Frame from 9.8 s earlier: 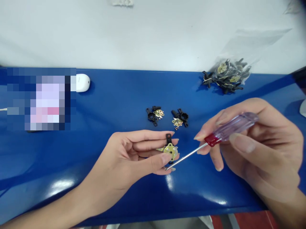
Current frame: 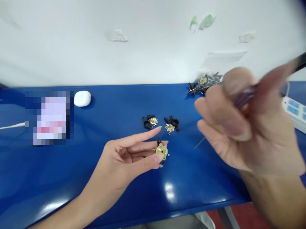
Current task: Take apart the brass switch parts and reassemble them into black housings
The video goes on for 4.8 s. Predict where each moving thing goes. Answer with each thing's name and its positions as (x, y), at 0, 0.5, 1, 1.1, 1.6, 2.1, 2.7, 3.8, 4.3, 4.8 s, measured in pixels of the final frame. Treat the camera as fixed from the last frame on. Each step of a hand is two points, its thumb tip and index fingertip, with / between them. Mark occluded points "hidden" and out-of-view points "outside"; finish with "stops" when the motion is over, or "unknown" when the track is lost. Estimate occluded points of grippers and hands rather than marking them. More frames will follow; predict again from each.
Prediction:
screwdriver with translucent purple and red handle: (220, 121) (185, 136) (185, 153) (186, 154) (187, 150) (189, 140) (182, 143) (192, 147) stops
black switch housing with brass plate: (162, 152) (151, 144) (154, 149) (154, 150) (154, 148) (152, 143) (155, 142) (162, 148) stops
left hand: (165, 157)/(160, 130) (159, 156)/(154, 129) (162, 157)/(158, 144) (163, 159)/(159, 146) (165, 158)/(159, 143) (159, 146)/(159, 138) (155, 147)/(165, 147) (168, 156)/(166, 160) (166, 152)/(166, 159) (165, 150)/(166, 158)
right hand: (245, 74)/(219, 112) (165, 156)/(163, 143) (168, 145)/(163, 150) (171, 145)/(164, 154) (170, 144)/(165, 152) (207, 109)/(222, 139) (198, 115)/(216, 143) (230, 115)/(242, 136) (233, 119)/(245, 142) (233, 116)/(245, 144)

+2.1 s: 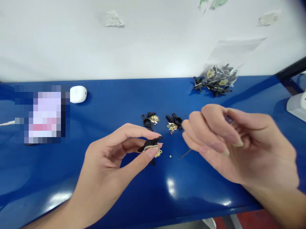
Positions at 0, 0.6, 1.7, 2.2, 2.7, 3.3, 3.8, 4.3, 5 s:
screwdriver with translucent purple and red handle: (196, 145) (186, 148) (198, 152) (200, 149) (198, 150) (199, 150) (201, 147) (199, 149) (199, 151)
black switch housing with brass plate: (151, 146) (155, 145) (163, 152) (164, 152) (162, 151) (164, 152) (161, 150) stops
tiny metal screw: (170, 156) (170, 156) hidden hidden hidden hidden hidden hidden (165, 162)
left hand: (160, 150)/(159, 140) (155, 150)/(166, 151) (170, 161)/(167, 166) (168, 157)/(168, 165) (166, 154)/(167, 164) (169, 159)/(169, 165) (167, 160)/(169, 161) (169, 158)/(170, 164) (164, 151)/(170, 161)
right hand: (219, 107)/(239, 147) (208, 114)/(230, 150) (254, 116)/(262, 141) (258, 120)/(266, 148) (257, 116)/(266, 151) (256, 115)/(266, 150) (265, 116)/(270, 149) (270, 117)/(270, 150) (268, 116)/(272, 149)

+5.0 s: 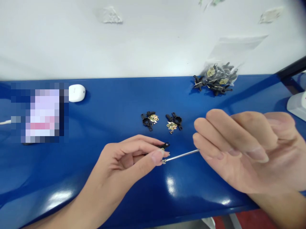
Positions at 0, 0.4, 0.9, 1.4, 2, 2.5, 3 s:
screwdriver with translucent purple and red handle: (198, 151) (204, 147) (204, 147) (207, 147) (206, 148) (203, 150) (201, 152)
black switch housing with brass plate: (160, 151) (154, 148) (154, 149) (158, 155) (160, 159) stops
tiny metal screw: (164, 162) (169, 159) (169, 160) (170, 161) (169, 160) hidden hidden
left hand: (163, 151)/(168, 161) (161, 148)/(158, 130) (164, 152)/(161, 142) (165, 154)/(164, 138) (164, 158)/(165, 143) (165, 159)/(165, 144) (166, 157)/(167, 141)
right hand: (270, 116)/(272, 150) (275, 115)/(278, 148) (271, 116)/(278, 148) (273, 115)/(276, 146) (268, 112)/(276, 145) unknown

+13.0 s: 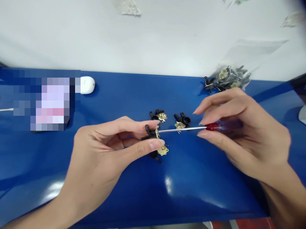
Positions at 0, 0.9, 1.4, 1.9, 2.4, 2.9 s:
screwdriver with translucent purple and red handle: (211, 127) (202, 127) (209, 123) (206, 142) (205, 146) (198, 143)
black switch housing with brass plate: (153, 137) (153, 136) (157, 134) (156, 128) (158, 139) (162, 147)
left hand: (160, 145)/(152, 133) (162, 141)/(154, 138) (165, 139)/(161, 128) (154, 129)/(156, 111) (160, 130)/(164, 121) (170, 151)/(177, 135)
right hand: (198, 134)/(203, 131) (196, 131)/(202, 130) (207, 128)/(213, 127) (198, 148)/(205, 146) (198, 152)/(210, 149) (190, 142)/(199, 140)

